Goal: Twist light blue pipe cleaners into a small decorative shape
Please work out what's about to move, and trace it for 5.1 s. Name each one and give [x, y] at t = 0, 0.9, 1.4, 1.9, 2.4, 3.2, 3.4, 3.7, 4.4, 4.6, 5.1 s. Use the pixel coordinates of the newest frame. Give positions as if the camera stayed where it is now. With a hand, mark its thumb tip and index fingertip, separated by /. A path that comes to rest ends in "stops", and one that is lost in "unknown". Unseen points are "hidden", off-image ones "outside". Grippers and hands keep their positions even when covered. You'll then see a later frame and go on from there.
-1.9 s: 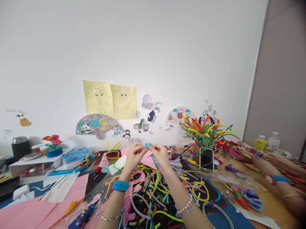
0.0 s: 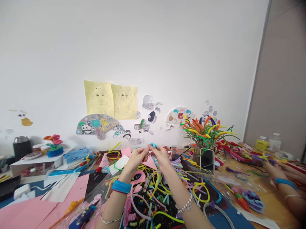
light blue pipe cleaner shape: [153, 146] [153, 146] [149, 149] [146, 147] [143, 147] [147, 145] [149, 145] [146, 144] stops
left hand: [150, 148]/[149, 156] [150, 150]/[149, 160] [150, 150]/[150, 149] [149, 150]/[149, 149] [146, 147]/[146, 150] [149, 150]/[148, 149] [150, 150]/[149, 151] [149, 149]/[147, 150] [146, 146]/[146, 150] [149, 149]/[150, 150] [147, 148]/[149, 153]
right hand: [149, 146]/[148, 147] [150, 145]/[149, 148] [146, 151]/[145, 155] [147, 148]/[143, 150] [146, 152]/[146, 151] [152, 148]/[150, 150] [151, 149]/[150, 149] [150, 148]/[148, 150] [148, 152]/[146, 153] [149, 151]/[148, 153] [151, 150]/[149, 151]

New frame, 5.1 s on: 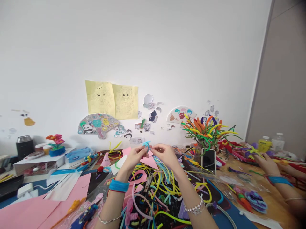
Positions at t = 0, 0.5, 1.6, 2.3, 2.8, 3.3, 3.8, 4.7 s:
light blue pipe cleaner shape: [147, 145] [147, 145] [155, 152] [145, 144] [147, 141] [148, 142] [147, 143] [150, 144]
left hand: [149, 147]/[150, 153] [150, 147]/[150, 151] [156, 149]/[156, 149] [145, 146]/[146, 147] [148, 145]/[147, 146] [148, 146]/[148, 148] [148, 145]/[148, 149] [150, 147]/[149, 147]
right hand: [152, 150]/[150, 151] [150, 150]/[156, 146] [166, 152]/[170, 165] [152, 170]/[160, 183] [148, 148]/[148, 147] [150, 146]/[149, 146] [150, 147]/[150, 145] [152, 145]/[150, 149]

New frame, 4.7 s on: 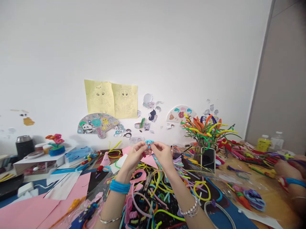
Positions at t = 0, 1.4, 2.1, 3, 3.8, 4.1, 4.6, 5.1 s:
right hand: [151, 144]/[149, 148] [150, 146]/[150, 145] [152, 144]/[151, 147] [149, 148]/[151, 142] [149, 146]/[149, 146] [149, 146]/[148, 144] [150, 147]/[156, 146] [150, 147]/[153, 144]

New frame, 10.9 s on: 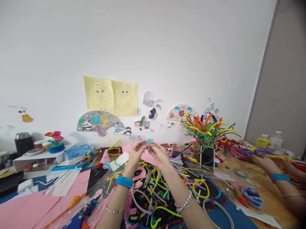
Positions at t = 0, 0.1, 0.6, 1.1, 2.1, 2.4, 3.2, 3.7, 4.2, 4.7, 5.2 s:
light blue pipe cleaner shape: [150, 142] [150, 142] [148, 143] [146, 143] [146, 143] [148, 144] [144, 144] [145, 146] [146, 144] [143, 145] [147, 142]
left hand: [147, 145]/[146, 142] [147, 146]/[146, 144] [147, 148]/[147, 147] [146, 147]/[144, 145] [147, 145]/[145, 150] [147, 148]/[147, 149] [144, 145]/[142, 146] [144, 149]/[145, 149] [146, 145]/[145, 146] [144, 146]/[143, 151] [145, 142]/[145, 143]
right hand: [150, 143]/[150, 143] [150, 143]/[150, 143] [149, 144]/[149, 143] [147, 145]/[147, 145] [148, 144]/[149, 144] [149, 144]/[150, 145] [145, 146]/[145, 147] [146, 149]/[145, 150] [147, 145]/[147, 148] [145, 147]/[146, 149] [148, 144]/[148, 146]

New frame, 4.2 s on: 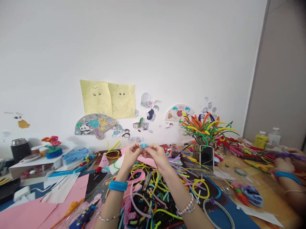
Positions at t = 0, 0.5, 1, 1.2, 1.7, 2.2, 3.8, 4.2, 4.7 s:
light blue pipe cleaner shape: [143, 146] [141, 147] [144, 144] [146, 143] [145, 147] [144, 146] [134, 150] [136, 159] [132, 153]
left hand: [144, 147]/[143, 148] [142, 148]/[141, 153] [143, 144]/[143, 145] [145, 145]/[145, 146] [146, 152]/[145, 151] [144, 150]/[144, 150] [133, 151]/[133, 154] [136, 160]/[137, 162] [132, 158]/[133, 159]
right hand: [145, 147]/[145, 150] [143, 149]/[144, 151] [145, 146]/[146, 147] [148, 144]/[148, 144] [146, 147]/[148, 145] [146, 146]/[152, 145] [149, 162]/[152, 165] [140, 189]/[139, 187] [141, 173]/[139, 173]

